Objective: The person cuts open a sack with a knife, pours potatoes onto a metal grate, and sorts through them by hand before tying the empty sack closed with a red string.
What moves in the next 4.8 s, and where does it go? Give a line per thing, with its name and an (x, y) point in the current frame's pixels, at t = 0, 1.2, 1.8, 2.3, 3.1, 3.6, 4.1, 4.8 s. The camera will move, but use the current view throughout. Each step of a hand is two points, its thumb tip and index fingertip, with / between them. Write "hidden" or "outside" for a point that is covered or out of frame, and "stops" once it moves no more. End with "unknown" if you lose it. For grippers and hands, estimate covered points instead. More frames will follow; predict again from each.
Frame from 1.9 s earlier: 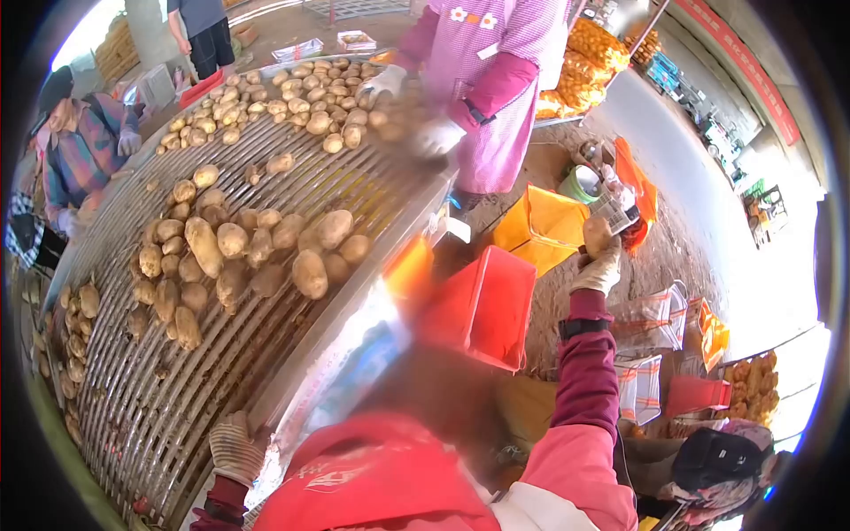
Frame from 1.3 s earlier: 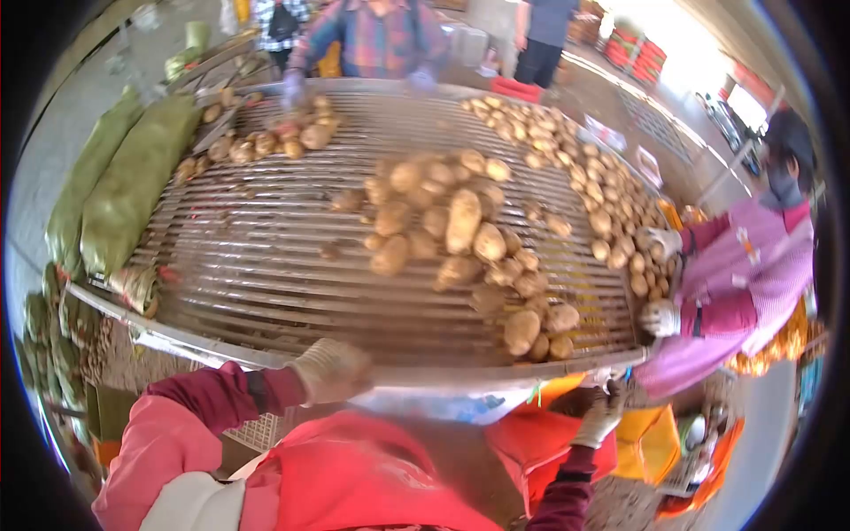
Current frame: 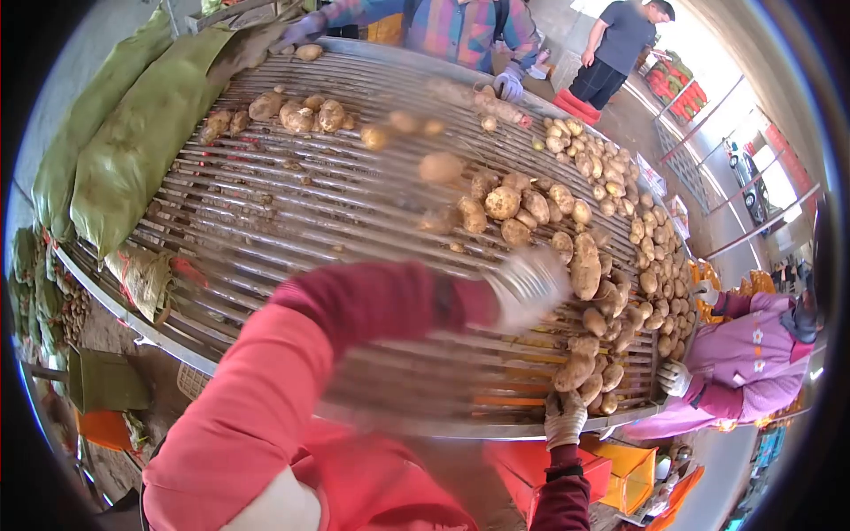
green woven sack of potatoes: (143, 135) (143, 135) (143, 135) (143, 135) (153, 145) (140, 154) (141, 150) (151, 147)
left hand: (544, 296)/(555, 281) (486, 465)/(495, 462) (304, 398)/(301, 370) (100, 284)/(76, 263) (106, 267)/(105, 260) (101, 274)/(100, 265) (104, 255)/(111, 254) (115, 244)/(120, 242)
right hand: (553, 396)/(555, 392) (589, 508)/(585, 504) (529, 428)/(530, 412) (326, 393)/(338, 377) (342, 386)/(354, 389) (367, 384)/(377, 381) (122, 308)/(131, 298) (122, 293)/(132, 287)

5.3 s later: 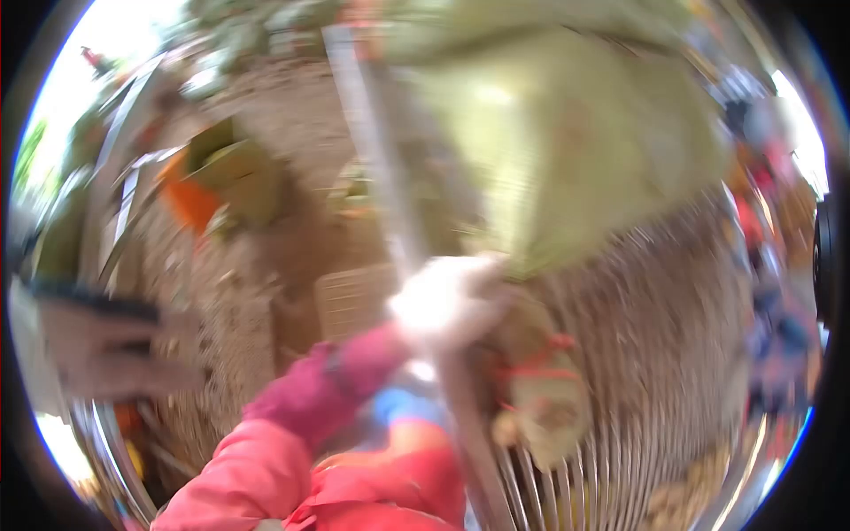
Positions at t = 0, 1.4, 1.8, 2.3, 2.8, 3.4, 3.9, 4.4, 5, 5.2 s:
green woven sack of potatoes: (571, 146) (607, 140) (608, 139) (619, 141) (629, 137) (671, 150) (682, 166) (703, 168) (705, 167) (692, 156)
small rolled sack bundle tied with red string: (542, 381) (536, 305) (446, 138) stops
left hand: (505, 295)/(504, 274) (480, 288)/(485, 278) (484, 268)/(459, 253) (460, 264)/(447, 251) (438, 248)/(428, 241) (504, 285)/(477, 274) (523, 296)/(495, 280) (559, 325)/(530, 310) (561, 321)/(530, 302) (530, 304)/(497, 280)
right hand: (553, 527)/(547, 528) (533, 354)/(537, 333) (523, 331)/(540, 325) (513, 494)/(515, 493) outside outside outside outside outside outside

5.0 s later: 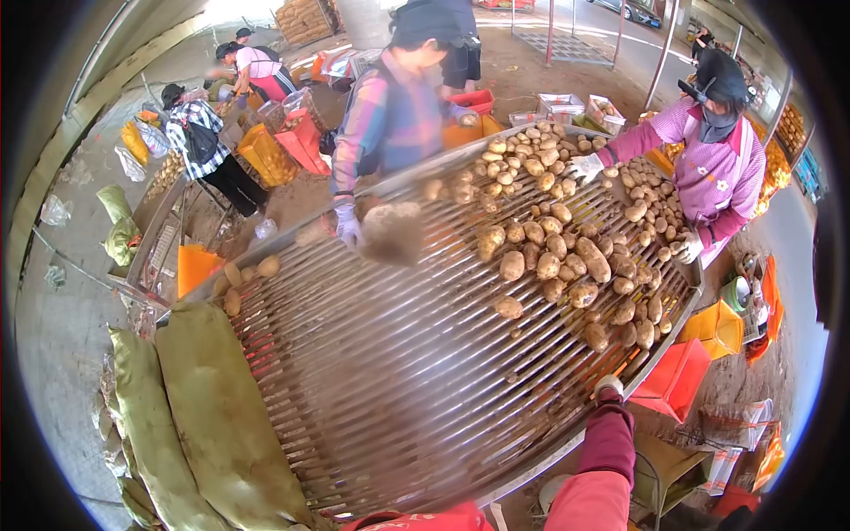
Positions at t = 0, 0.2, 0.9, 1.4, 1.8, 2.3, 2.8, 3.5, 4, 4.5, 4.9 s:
curved knife: hidden hidden (488, 408) (461, 421) (287, 457) (176, 381) (245, 510) outside outside outside outside
green woven sack of potatoes: (223, 414) (221, 416) (216, 429) (215, 449) (192, 461) (186, 466) (186, 466) (199, 490) (225, 465) (226, 466) (221, 475)
left hand: (324, 513)/(319, 523) (321, 520)/(315, 530) outside outside outside/(283, 530) (209, 484)/(193, 472) (209, 485)/(194, 471) outside (313, 529)/(310, 524) (306, 525)/(315, 524) outside
right hand: (596, 385)/(599, 386) (607, 382)/(608, 381) (514, 413)/(515, 398) (468, 442)/(473, 437) (307, 481)/(306, 475) (193, 395)/(194, 392) (255, 528)/(256, 516) outside outside outside outside

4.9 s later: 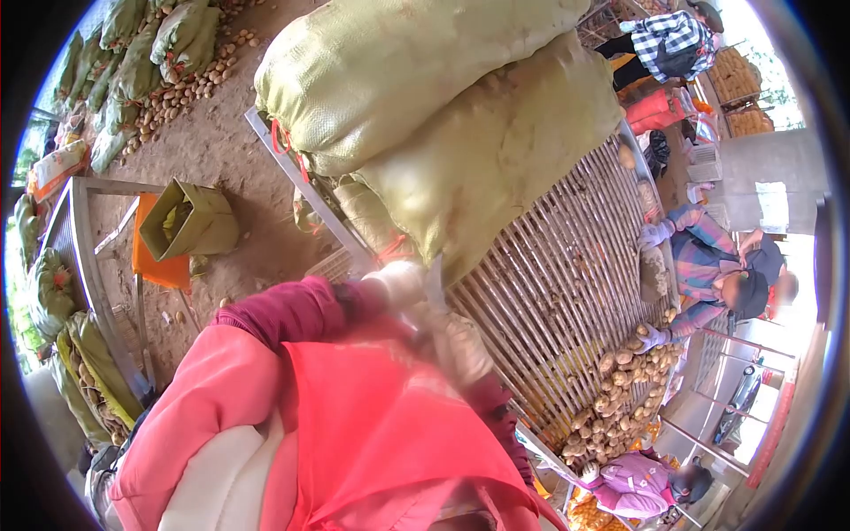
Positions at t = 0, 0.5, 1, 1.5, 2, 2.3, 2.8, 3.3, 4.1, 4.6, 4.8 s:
curved knife: (436, 287) (441, 277) (450, 275) (467, 244) (462, 243) (463, 235) (467, 240) (469, 238) (487, 225) (499, 201) (502, 194)
green woven sack of potatoes: (489, 159) (487, 154) (484, 156) (488, 145) (488, 148) (491, 146) (497, 145) (502, 139) (521, 141) stops
left hand: (409, 301)/(411, 293) (416, 293)/(412, 292) (421, 311)/(419, 289) (418, 309)/(423, 288) (417, 292)/(418, 292) (414, 292)/(411, 291) (420, 289)/(417, 286) (421, 293)/(418, 292) (436, 291)/(431, 285) (426, 289)/(420, 283) (431, 287)/(423, 281)
right hand: (426, 335)/(418, 310) (428, 306)/(426, 311) (437, 292)/(436, 290) (456, 255)/(455, 255) (460, 253)/(450, 254) (455, 248)/(453, 247) (454, 260)/(459, 260) (455, 251)/(455, 252) (471, 230)/(474, 232) (485, 202)/(485, 203) (489, 199)/(491, 203)

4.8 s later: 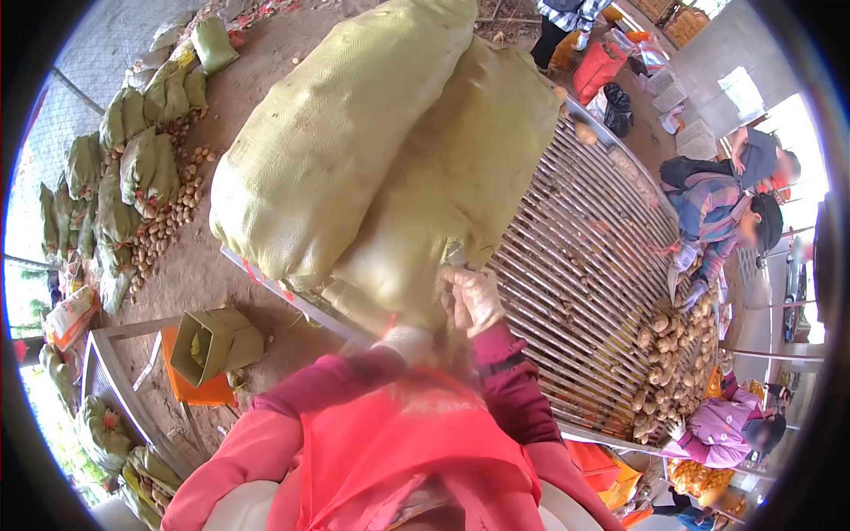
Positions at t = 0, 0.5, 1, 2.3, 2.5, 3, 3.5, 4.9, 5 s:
curved knife: (456, 256) (452, 273) (453, 265) (546, 104) (533, 101) (535, 100) (525, 111) (522, 129) (522, 127)
left hand: (432, 354)/(425, 349) (433, 356)/(427, 345) (442, 362)/(430, 351) (411, 229)/(421, 207) (408, 229)/(419, 209) stops
right hand: (445, 267)/(448, 269) (441, 289)/(444, 281) (436, 275)/(439, 273) (570, 116)/(569, 114) (559, 111)/(562, 111) (563, 106)/(564, 105) (548, 115)/(548, 113) (556, 130)/(556, 130) (558, 127)/(557, 128)

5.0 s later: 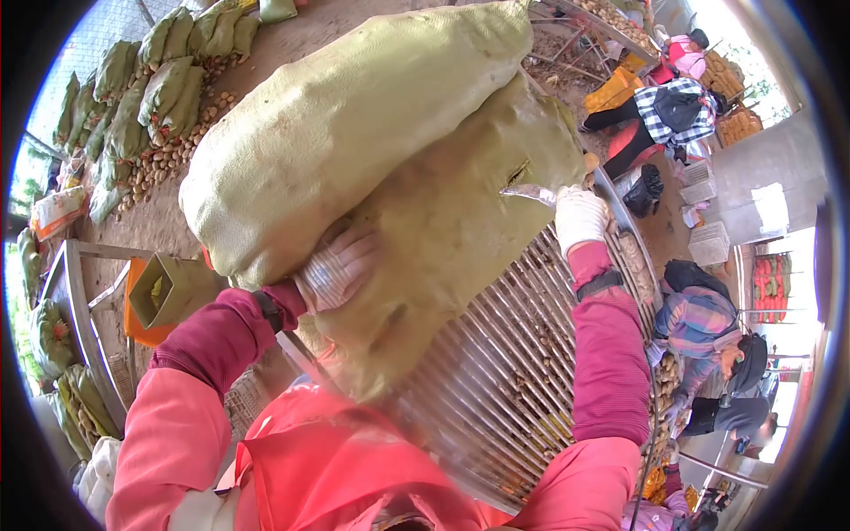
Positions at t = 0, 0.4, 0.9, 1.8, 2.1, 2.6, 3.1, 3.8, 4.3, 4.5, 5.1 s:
curved knife: (533, 194) (532, 199) (529, 202) (536, 309) (537, 259) (511, 224) (516, 274) (503, 230) (477, 336) (515, 367) (455, 280)
green woven sack of potatoes: (445, 239) (445, 239) (445, 239) (445, 239) (457, 257) (443, 263) (446, 265) (431, 272) (426, 278) (423, 283) (414, 301)
left hand: (361, 271)/(378, 255) (363, 272)/(379, 255) (363, 272)/(379, 255) (375, 280)/(396, 258) (455, 230)/(487, 211) (473, 204)/(498, 196) (473, 210)/(483, 210) (469, 214)/(487, 208) (457, 226)/(468, 218) (441, 247)/(452, 240) (446, 259)/(449, 254)
right hand: (573, 208)/(572, 208) (568, 212)/(570, 209) (558, 215)/(557, 211) (561, 336)/(570, 324) (570, 286)/(569, 281) (547, 244)/(544, 242) (525, 304)/(525, 294) (538, 252)/(539, 245) (512, 341)/(511, 337) (550, 387)/(553, 378) (473, 281)/(473, 274)

